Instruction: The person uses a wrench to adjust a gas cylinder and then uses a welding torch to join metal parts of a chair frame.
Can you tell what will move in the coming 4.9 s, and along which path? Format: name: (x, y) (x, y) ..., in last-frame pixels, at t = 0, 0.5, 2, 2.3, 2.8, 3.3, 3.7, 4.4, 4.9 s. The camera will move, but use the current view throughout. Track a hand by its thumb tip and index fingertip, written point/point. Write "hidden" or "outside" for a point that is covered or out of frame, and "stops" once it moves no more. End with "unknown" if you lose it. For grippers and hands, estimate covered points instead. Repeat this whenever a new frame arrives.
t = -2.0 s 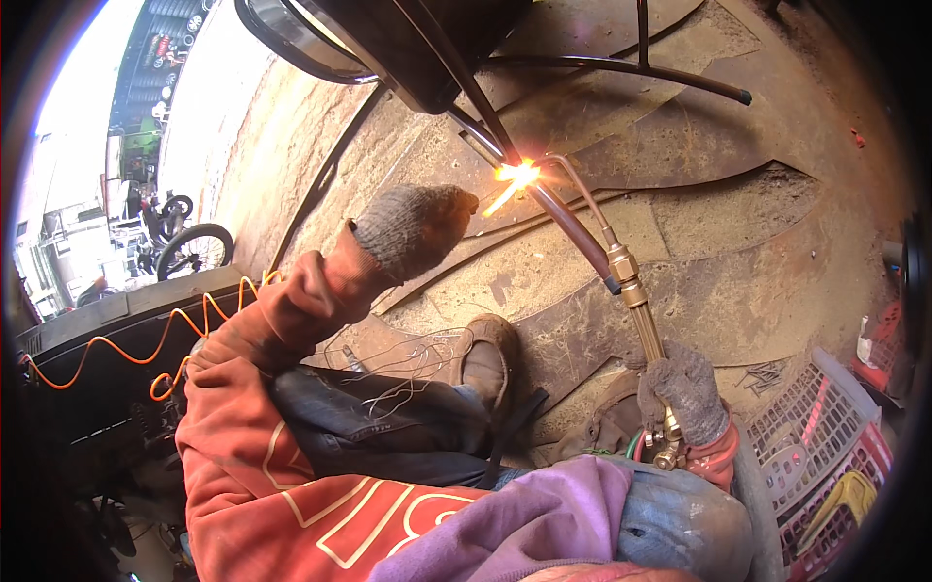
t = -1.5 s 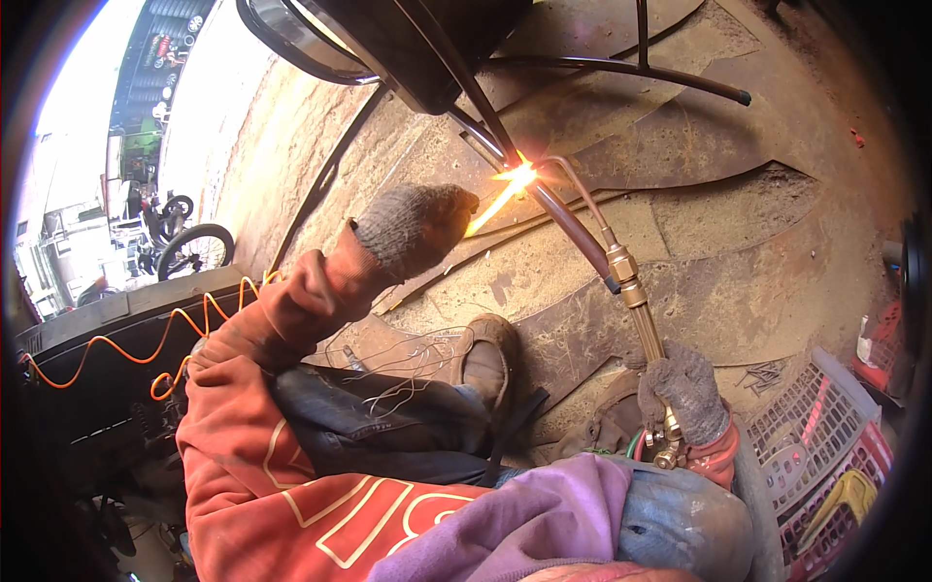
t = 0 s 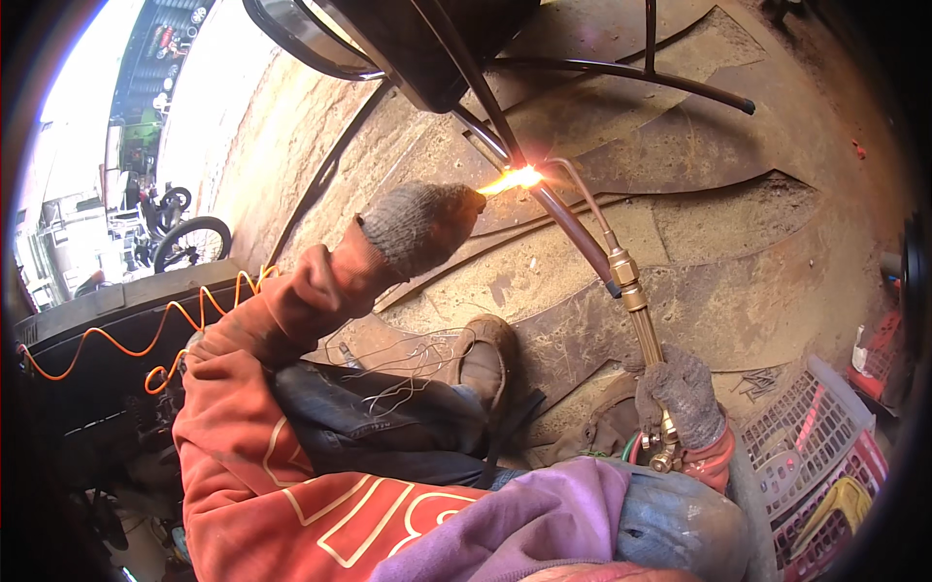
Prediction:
brass gas welding torch: (631, 292) (630, 293) (630, 294) (630, 295) (723, 276) (672, 276) (642, 283) (626, 286) (625, 287)
thin metal filler wire: (491, 195) (489, 195) (488, 195) (490, 197) (465, 220) (475, 205) (481, 198) (491, 191) (500, 186)
left hand: (468, 218)/(473, 214) (468, 218)/(474, 213) (467, 216)/(474, 213) (469, 217)/(474, 212) (447, 227)/(454, 228) (439, 234)/(448, 225) (442, 236)/(451, 216) (465, 211)/(460, 207) (472, 211)/(466, 206)
right hand: (651, 370)/(638, 370) (652, 370)/(636, 369) (650, 373)/(634, 370) (654, 372)/(641, 366) (727, 347)/(701, 343) (691, 342)/(668, 343) (669, 349)/(646, 349) (662, 352)/(635, 353) (656, 350)/(632, 355)

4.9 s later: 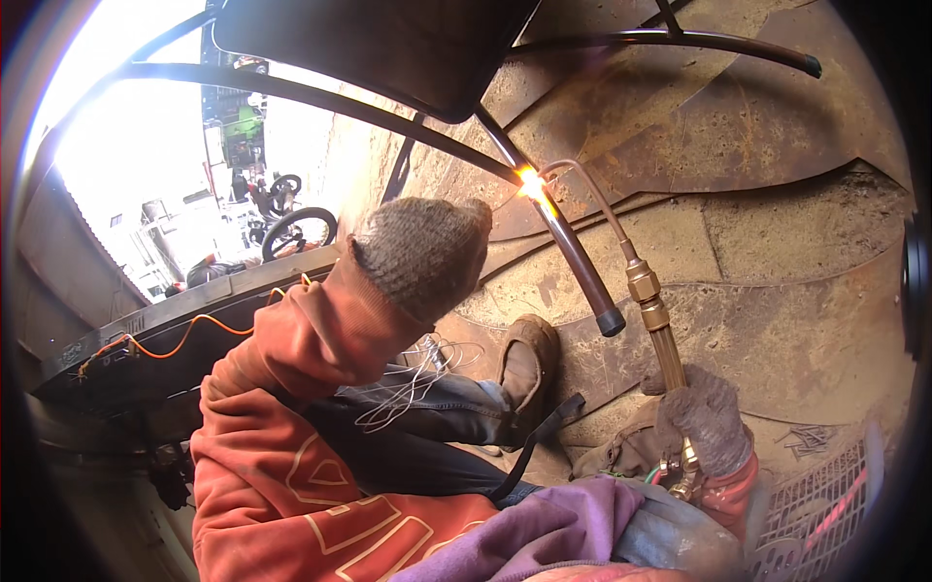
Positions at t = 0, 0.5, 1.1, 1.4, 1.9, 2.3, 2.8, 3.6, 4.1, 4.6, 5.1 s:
left hand: (467, 237)/(463, 232) (479, 235)/(477, 223) (471, 245)/(486, 218) (472, 243)/(484, 219) (473, 241)/(481, 220) (474, 241)/(484, 220) (480, 241)/(484, 223) (480, 239)/(482, 225) (480, 248)/(481, 227) (478, 245)/(479, 229) (475, 246)/(474, 234)

